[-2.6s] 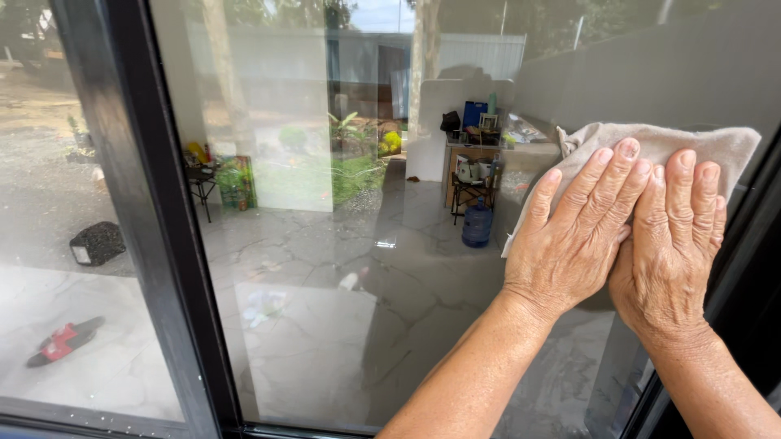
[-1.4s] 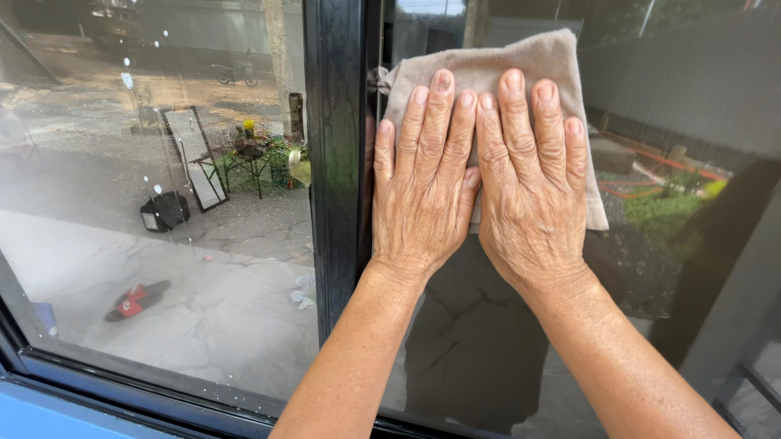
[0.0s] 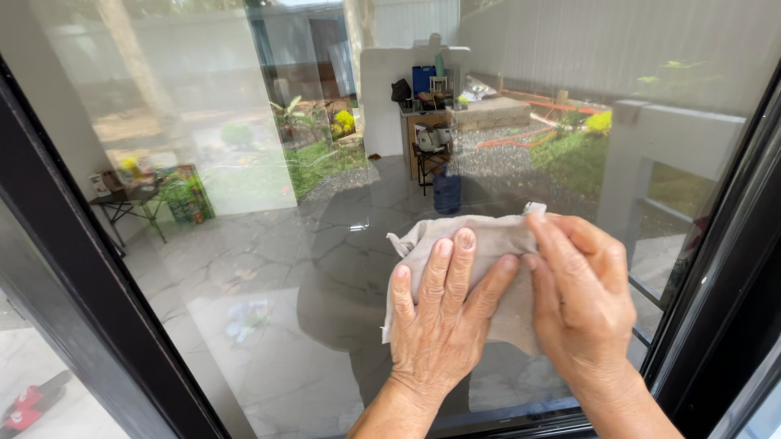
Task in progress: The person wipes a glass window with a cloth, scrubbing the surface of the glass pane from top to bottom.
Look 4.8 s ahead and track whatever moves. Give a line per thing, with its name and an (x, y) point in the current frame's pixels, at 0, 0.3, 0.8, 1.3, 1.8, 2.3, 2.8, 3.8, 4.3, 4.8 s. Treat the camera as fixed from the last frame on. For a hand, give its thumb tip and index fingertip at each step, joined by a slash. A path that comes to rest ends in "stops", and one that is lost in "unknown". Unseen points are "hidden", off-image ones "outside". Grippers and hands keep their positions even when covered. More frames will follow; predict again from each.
beige cleaning cloth: (476, 274) (480, 274) (495, 279) (492, 267) (605, 259) (621, 288) (606, 321) (396, 351) (336, 373) (375, 426)
left hand: (485, 293)/(506, 253) (488, 289)/(505, 253) (485, 285)/(522, 263) (500, 292)/(518, 248) (618, 291)/(650, 250) (621, 317)/(653, 289) (600, 354)/(628, 324) (386, 398)/(376, 353) (335, 414)/(314, 377) outside/(355, 432)
right hand: (539, 253)/(544, 222) (574, 253)/(583, 218) (645, 229)/(661, 211) (523, 295)/(529, 257) (620, 279)/(659, 258) (630, 298)/(669, 288) (623, 346)/(644, 324) (404, 373)/(399, 335) (348, 383)/(327, 364) (391, 438)/(375, 424)

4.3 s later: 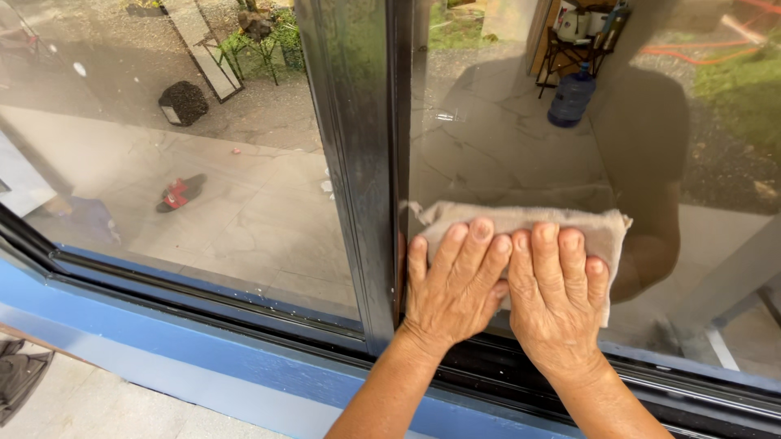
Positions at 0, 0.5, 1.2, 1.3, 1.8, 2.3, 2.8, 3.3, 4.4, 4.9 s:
beige cleaning cloth: (522, 250) (521, 313) (508, 334) (528, 337) (649, 371) (778, 396) outside outside outside outside
left hand: (505, 290)/(501, 247) (506, 338)/(508, 312) (517, 343)/(514, 328) (533, 342)/(536, 331) (626, 358)/(681, 369) outside outside (769, 388)/outside outside (718, 367)/(760, 368)
right hand: (527, 265)/(519, 238) (526, 327)/(522, 310) (525, 362)/(521, 346) (539, 368)/(538, 351) (651, 391)/(666, 384) (718, 377)/outside outside outside outside outside

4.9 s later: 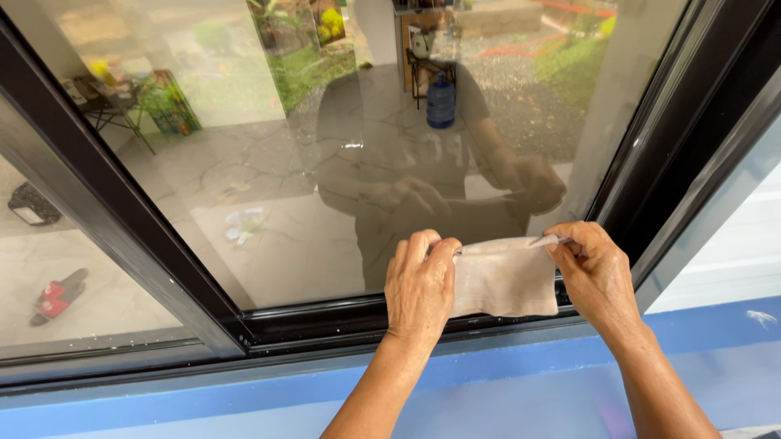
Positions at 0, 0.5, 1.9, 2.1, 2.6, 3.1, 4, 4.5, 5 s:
beige cleaning cloth: (500, 278) (514, 252) (511, 256) (512, 257) (528, 263) (533, 255) (397, 273) (330, 266) (293, 233)
left hand: (441, 261)/(454, 252) (476, 240)/(478, 253) (498, 281)/(517, 260) (499, 283)/(524, 261) (526, 285)/(541, 256) (526, 278)/(534, 257) (391, 288)/(382, 269) (327, 285)/(312, 264) (297, 260)/(262, 244)
right hand: (554, 248)/(543, 243) (554, 225)/(562, 216) (507, 276)/(525, 255) (523, 278)/(531, 252) (528, 279)/(551, 262) (533, 263)/(554, 251) (410, 277)/(416, 263) (337, 282)/(327, 264) (288, 261)/(264, 235)

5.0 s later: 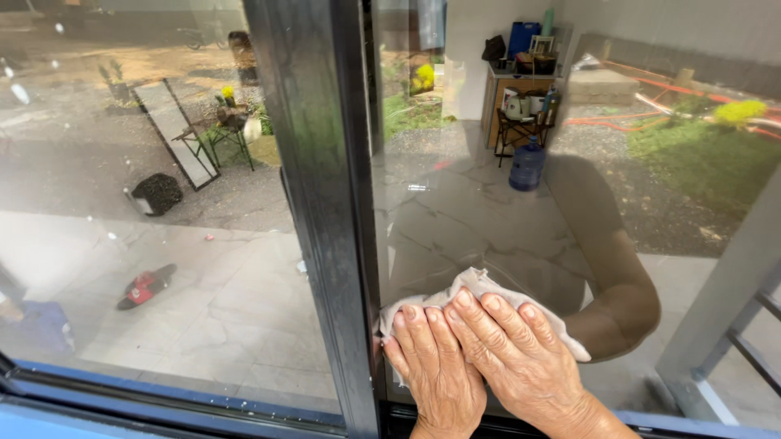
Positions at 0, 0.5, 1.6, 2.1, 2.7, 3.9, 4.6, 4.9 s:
beige cleaning cloth: (476, 311) (577, 239) (727, 190) (733, 179) outside outside outside outside
left hand: (463, 340)/(430, 314) (602, 264)/(597, 205) (726, 217)/(772, 151) (740, 224)/outside outside outside outside outside
right hand: (471, 347)/(452, 311) (624, 266)/(610, 228) (780, 240)/outside (777, 224)/outside outside outside outside outside

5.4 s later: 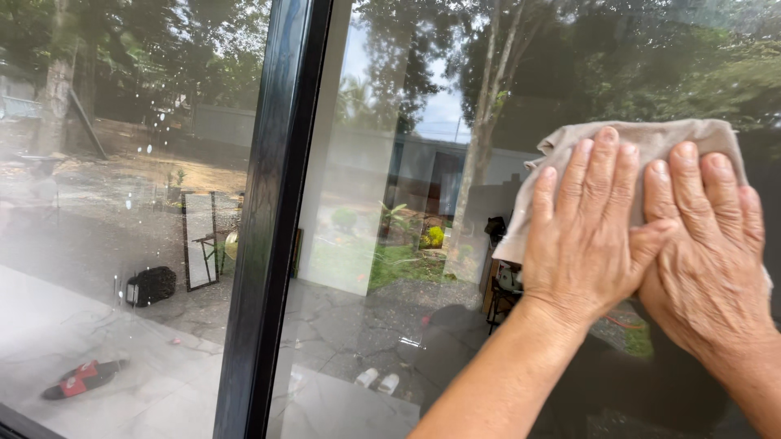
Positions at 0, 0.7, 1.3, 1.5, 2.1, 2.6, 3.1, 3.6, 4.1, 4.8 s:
beige cleaning cloth: (632, 195) (444, 90) (465, 73) (516, 70) (602, 81) (685, 99) (727, 85) (772, 85) outside outside
left hand: (666, 224)/(628, 143) (450, 88)/(434, 27) (504, 73)/(472, 10) (564, 75)/(531, 9) (665, 77)/(633, 12) (756, 91)/(747, 10) (728, 104)/(753, 23) outside outside outside
right hand: (649, 229)/(654, 167) (447, 114)/(451, 54) (489, 94)/(482, 35) (547, 86)/(539, 35) (659, 81)/(646, 43) (778, 100)/outside (750, 108)/outside outside unknown

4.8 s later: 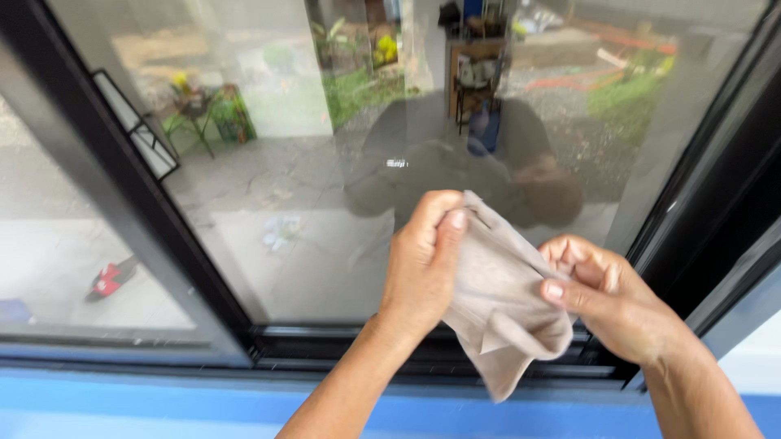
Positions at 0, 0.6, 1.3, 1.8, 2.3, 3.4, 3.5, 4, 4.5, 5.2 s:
beige cleaning cloth: (503, 293) (413, 289) (566, 78) outside outside outside outside outside outside (262, 48)
left hand: (457, 215)/(468, 207) (319, 238)/(341, 253) outside outside outside outside outside outside outside (251, 49)/outside
right hand: (543, 289)/(538, 277) (455, 228)/(453, 244) outside outside unknown

